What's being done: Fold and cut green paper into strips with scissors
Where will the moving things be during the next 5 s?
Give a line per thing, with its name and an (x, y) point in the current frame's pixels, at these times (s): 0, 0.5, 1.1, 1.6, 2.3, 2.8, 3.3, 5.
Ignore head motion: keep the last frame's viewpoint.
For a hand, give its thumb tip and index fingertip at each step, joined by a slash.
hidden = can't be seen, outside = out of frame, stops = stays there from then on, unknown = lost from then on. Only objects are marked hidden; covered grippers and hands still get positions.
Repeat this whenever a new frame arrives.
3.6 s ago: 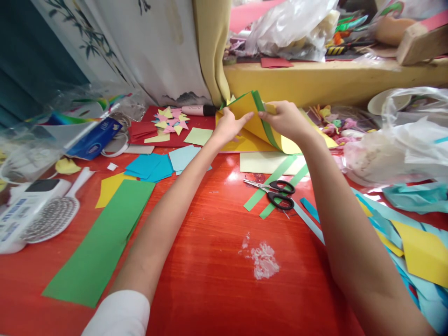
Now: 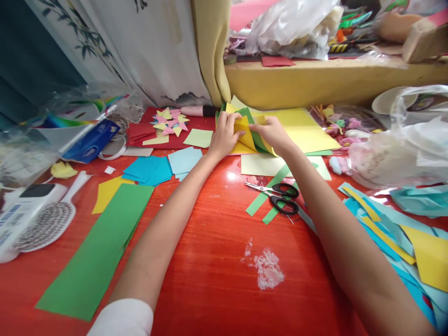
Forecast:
stack of green paper sheets: (253, 131) (248, 132) (235, 139) (225, 138) (229, 145) hidden hidden outside
light yellow paper sheets: (294, 129) (290, 128) (287, 128) (284, 127) (282, 126) (280, 122) (279, 121) (245, 100)
left hand: (246, 131)/(243, 118) (240, 140)/(239, 129) (230, 114)/(234, 129) (227, 138)/(232, 131) (236, 139)/(237, 131) unknown
right hand: (248, 126)/(248, 131) (248, 133)/(246, 132) (250, 125)/(248, 133) (246, 124)/(254, 136) (241, 133)/(249, 141) (252, 139)/(249, 143) (247, 141)/(242, 143) (350, 19)/(310, 33)

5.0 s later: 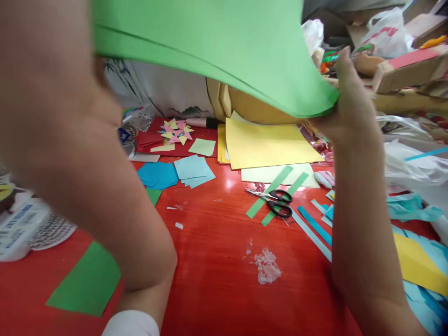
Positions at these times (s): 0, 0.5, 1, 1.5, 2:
stack of green paper sheets: (217, 42) (273, 141) (267, 145) (265, 145) (265, 141)

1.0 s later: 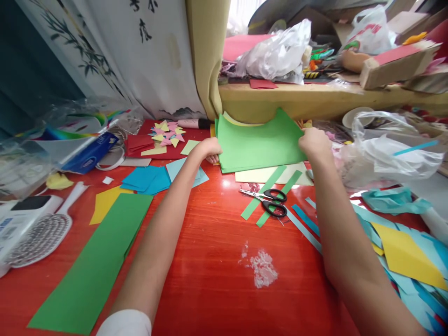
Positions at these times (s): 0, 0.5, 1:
right hand: (305, 140)/(302, 134) (293, 141)/(304, 127) (251, 172)/(249, 147)

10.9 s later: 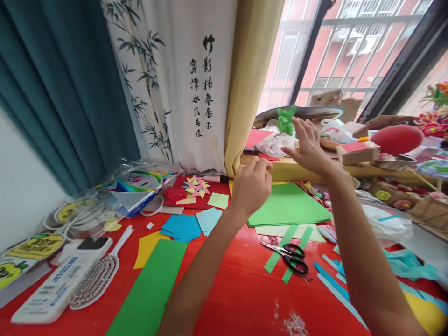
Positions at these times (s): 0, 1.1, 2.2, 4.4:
green paper sheet (scrap): (286, 120) (269, 130) stops
left hand: (266, 170)/(272, 170) (264, 227)/(262, 218) (262, 222)/(259, 215) (259, 227)/(263, 220)
right hand: (286, 146)/(293, 120) (276, 207)/(276, 204) (262, 228)/(253, 203) unknown

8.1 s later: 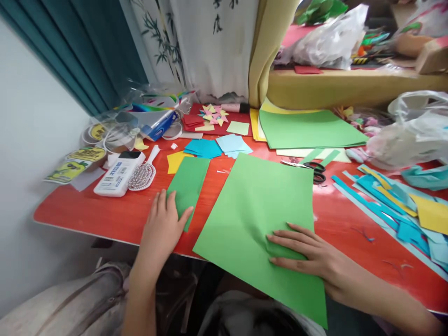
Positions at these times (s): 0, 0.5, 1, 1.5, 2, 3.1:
large green paper sheet: (266, 224) (269, 234) (273, 235) (278, 236) (277, 237) (273, 225)
folded green paper strip: (187, 189) (201, 202) (206, 204) (207, 204) (207, 202) (204, 208)
left hand: (189, 207)/(174, 192) (198, 228)/(192, 209) (204, 227)/(202, 207) (209, 229)/(211, 206) (210, 232)/(212, 205) (251, 153)/(243, 158)
right hand: (303, 270)/(270, 262) (303, 292)/(275, 271) unknown

